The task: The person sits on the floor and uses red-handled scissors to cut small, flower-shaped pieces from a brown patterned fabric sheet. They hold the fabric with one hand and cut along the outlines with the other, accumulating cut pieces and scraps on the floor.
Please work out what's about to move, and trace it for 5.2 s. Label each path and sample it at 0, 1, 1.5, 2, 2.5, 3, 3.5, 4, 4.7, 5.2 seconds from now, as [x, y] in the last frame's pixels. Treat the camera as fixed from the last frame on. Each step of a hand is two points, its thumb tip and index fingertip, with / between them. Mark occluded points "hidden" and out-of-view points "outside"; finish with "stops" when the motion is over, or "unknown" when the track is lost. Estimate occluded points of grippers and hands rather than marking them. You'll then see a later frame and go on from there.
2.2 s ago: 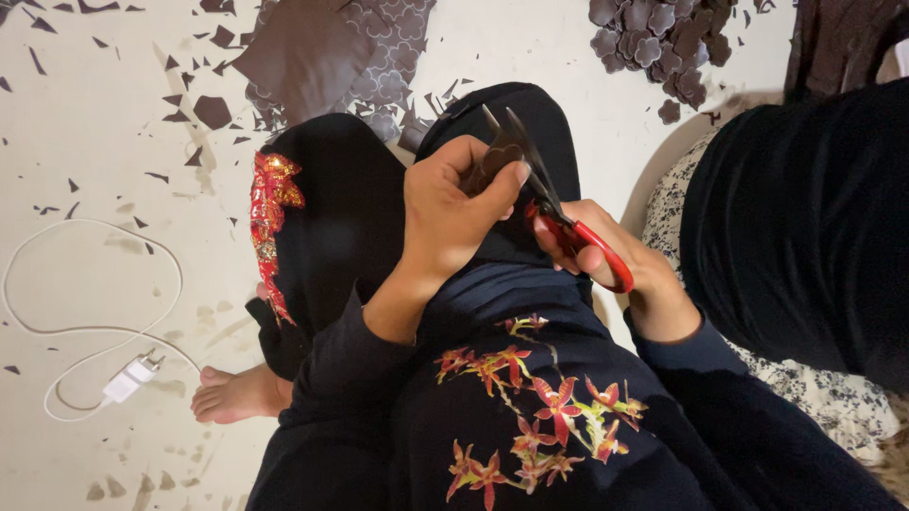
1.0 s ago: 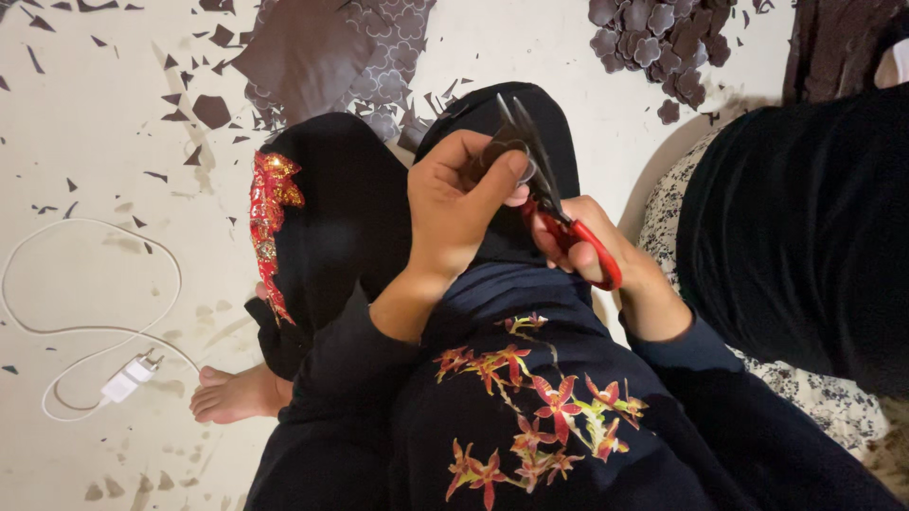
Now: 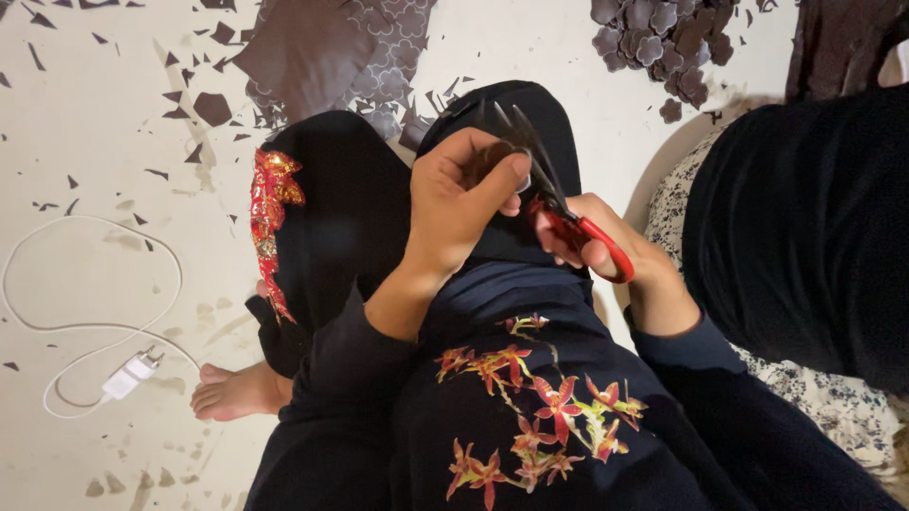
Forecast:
red-handled scissors: [560, 204] [558, 203] [557, 204] [555, 202] [555, 202] [553, 202] [573, 182] [589, 140] [561, 182] [554, 199]
small brown fabric flower: [506, 163] [495, 153] [494, 150] [501, 154] [501, 154] [503, 148] [503, 147] [521, 154] [499, 141] [504, 148]
left hand: [521, 163]/[513, 169] [518, 160]/[508, 165] [516, 160]/[507, 165] [522, 160]/[513, 170] [524, 159]/[514, 169] [526, 154]/[516, 165] [518, 155]/[522, 152] [517, 170]/[532, 140] [504, 143]/[499, 136] [518, 156]/[512, 146]
right hand: [608, 251]/[553, 246] [550, 244]/[564, 244] [588, 256]/[568, 241] [612, 246]/[547, 252] [614, 248]/[573, 255] [601, 244]/[567, 253] [602, 229]/[540, 213] [543, 166]/[553, 168] [555, 214]/[522, 194] [556, 237]/[524, 211]

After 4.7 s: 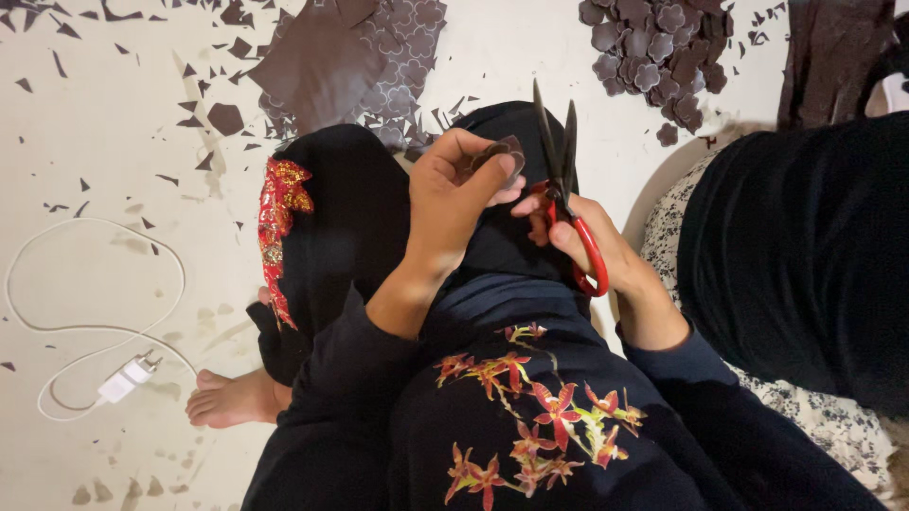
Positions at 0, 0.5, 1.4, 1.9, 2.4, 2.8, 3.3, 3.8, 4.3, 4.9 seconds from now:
red-handled scissors: [561, 199] [553, 215] [550, 216] [547, 214] [547, 213] [566, 215] [583, 187] [572, 137] [556, 130] [547, 125]
small brown fabric flower: [501, 158] [507, 164] [507, 171] [504, 171] [507, 170] [509, 173] [510, 162] [523, 153] [496, 136] [471, 175]
left hand: [506, 159]/[501, 153] [520, 172]/[514, 163] [522, 177]/[512, 166] [523, 174]/[511, 165] [524, 176]/[515, 166] [522, 177]/[516, 171] [506, 168]/[510, 160] [505, 157]/[513, 157] [484, 138]/[488, 125] [471, 158]/[470, 151]
right hand: [555, 229]/[523, 210] [555, 251]/[525, 226] [562, 257]/[548, 246] [559, 251]/[545, 250] [558, 251]/[549, 253] [578, 246]/[584, 252] [578, 218]/[566, 228] [539, 161]/[543, 163] [526, 148]/[530, 155] [526, 143]/[521, 157]

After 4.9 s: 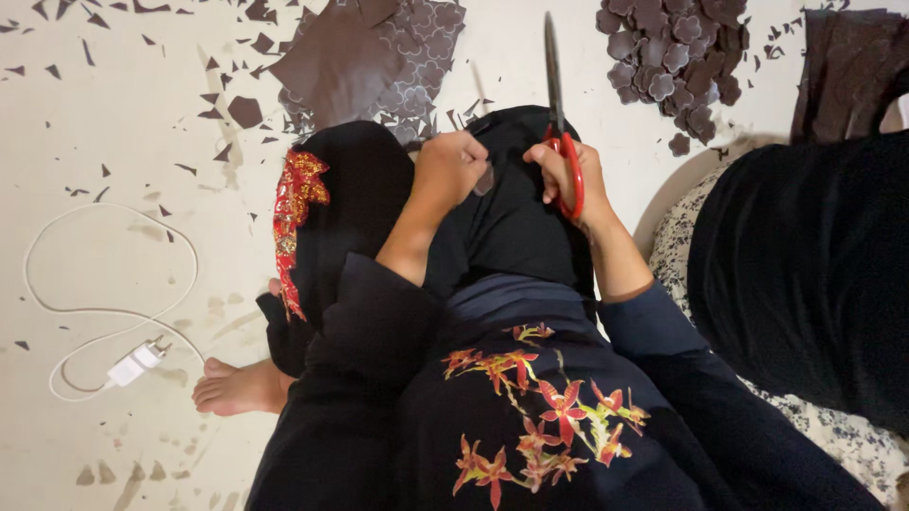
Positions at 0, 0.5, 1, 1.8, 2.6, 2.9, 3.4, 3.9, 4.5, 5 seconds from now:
red-handled scissors: [560, 131] [582, 124] [583, 126] [586, 126] [569, 126] [573, 171] [625, 128] [638, 126] [563, 185] [534, 182]
brown flower-patterned fabric sheet: [335, 64] [335, 64] [335, 64] [331, 68] [479, 46] [535, 86] [541, 102] [520, 114] [406, 35] [429, 58]
left hand: [482, 160]/[482, 154] [381, 24]/outside [421, 100]/[405, 77] [407, 102]/[376, 67] [440, 70]/[439, 50] [488, 122]/[488, 98] [462, 119]/[486, 92] [473, 144]/[492, 127] [461, 103]/[456, 66] [494, 127]/[489, 90]
right hand: [537, 148]/[532, 161] [562, 137]/[548, 158] [566, 138]/[550, 160] [568, 138]/[552, 159] [557, 134]/[537, 154] [544, 151]/[553, 169] [589, 145]/[602, 145] [604, 135]/[616, 137] [554, 206]/[543, 213] [526, 202]/[514, 207]

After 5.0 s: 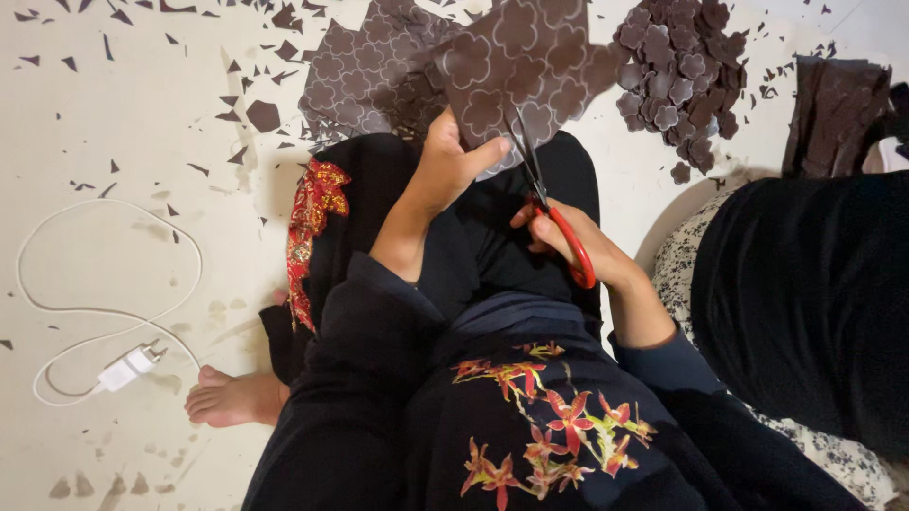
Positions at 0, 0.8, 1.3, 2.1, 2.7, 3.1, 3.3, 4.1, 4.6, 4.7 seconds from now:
brown flower-patterned fabric sheet: [523, 74] [530, 81] [528, 84] [507, 85] [522, 91] [519, 94] [530, 106] [547, 115] stops
left hand: [506, 146]/[503, 110] [511, 157]/[505, 123] [511, 156]/[505, 123] [488, 143]/[490, 107] [504, 153]/[501, 116] [504, 155]/[501, 122] [507, 166]/[504, 128] [509, 179]/[475, 58] [509, 185]/[490, 64] [507, 186]/[493, 65]
right hand: [535, 220]/[520, 224] [552, 216]/[543, 240] [553, 213]/[553, 242] [541, 215]/[553, 237] [551, 209]/[544, 236] [544, 211]/[544, 240] [547, 211]/[527, 236] [542, 216]/[523, 235] stops

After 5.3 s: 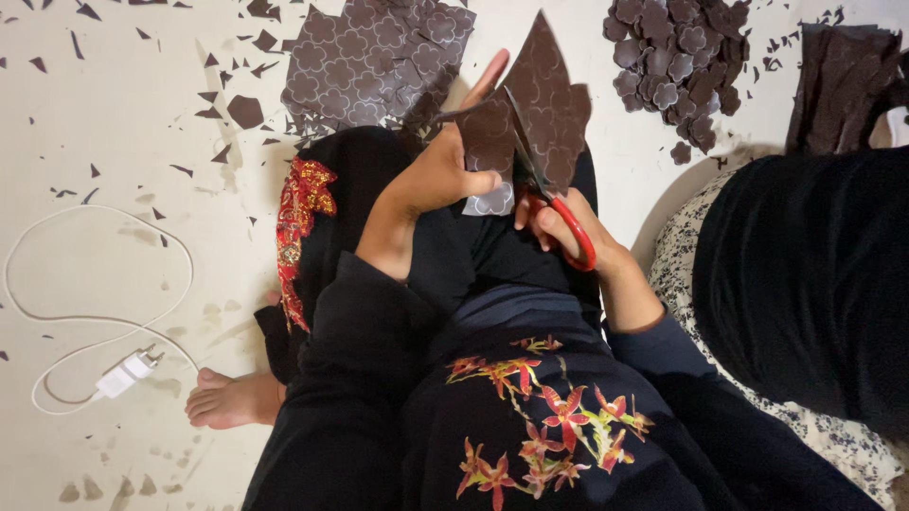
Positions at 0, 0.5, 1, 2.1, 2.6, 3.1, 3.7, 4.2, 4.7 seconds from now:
red-handled scissors: [543, 187] [537, 192] [536, 195] [545, 184] [550, 179] [563, 173] [550, 190] [546, 202] [543, 208]
brown flower-patterned fabric sheet: [537, 111] [546, 111] [547, 118] [539, 99] [550, 115] [471, 105] stops
brown flower-patterned fabric strip: hidden hidden hidden [479, 155] [484, 161] [480, 130] [494, 140] [499, 153] [496, 155]
left hand: [492, 183]/[499, 89] [486, 193]/[457, 189] [483, 198]/[454, 197] [479, 185]/[502, 127] [478, 193]/[510, 117] [485, 139]/[495, 106] [501, 149]/[502, 155] [506, 163]/[505, 168] [503, 167]/[501, 175]
right hand: [548, 212]/[524, 215] [549, 214]/[529, 232] [552, 211]/[536, 244] [579, 201]/[519, 237] [593, 199]/[530, 233] [568, 193]/[536, 206] [539, 230]/[542, 211] [546, 231]/[554, 241] [542, 228]/[556, 250]

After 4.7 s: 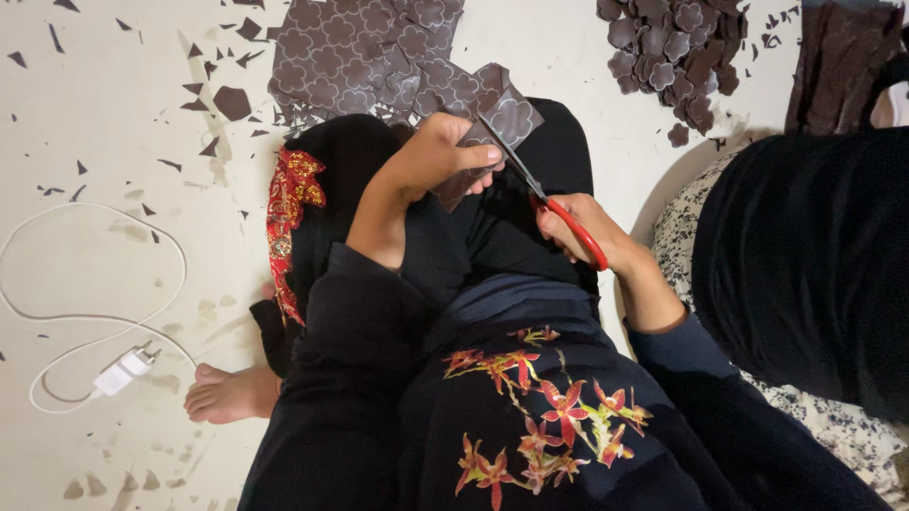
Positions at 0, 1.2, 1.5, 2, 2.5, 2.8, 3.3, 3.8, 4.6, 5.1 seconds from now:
red-handled scissors: [540, 194] [550, 220] [551, 223] [550, 224] [591, 190] [585, 181] [569, 195] [561, 199] [550, 184] [554, 186]
brown flower-patterned fabric strip: [490, 142] [496, 180] [494, 185] [482, 208] [463, 194] [483, 154] [493, 108] [504, 96] [510, 100] hidden
left hand: [498, 154]/[495, 162] [515, 189]/[510, 199] [517, 193]/[511, 203] [516, 205]/[515, 209] [490, 165]/[468, 175] [481, 157]/[492, 140] [491, 127]/[493, 94] [507, 133]/[506, 73] [519, 136]/[507, 72] unknown
right hand: [539, 215]/[553, 237] [558, 231]/[564, 267] [561, 230]/[565, 270] [565, 232]/[560, 272] [582, 201]/[568, 228] [568, 200]/[558, 216] [560, 223]/[552, 228] [557, 230]/[545, 225] [557, 221]/[530, 214] [576, 221]/[546, 220]

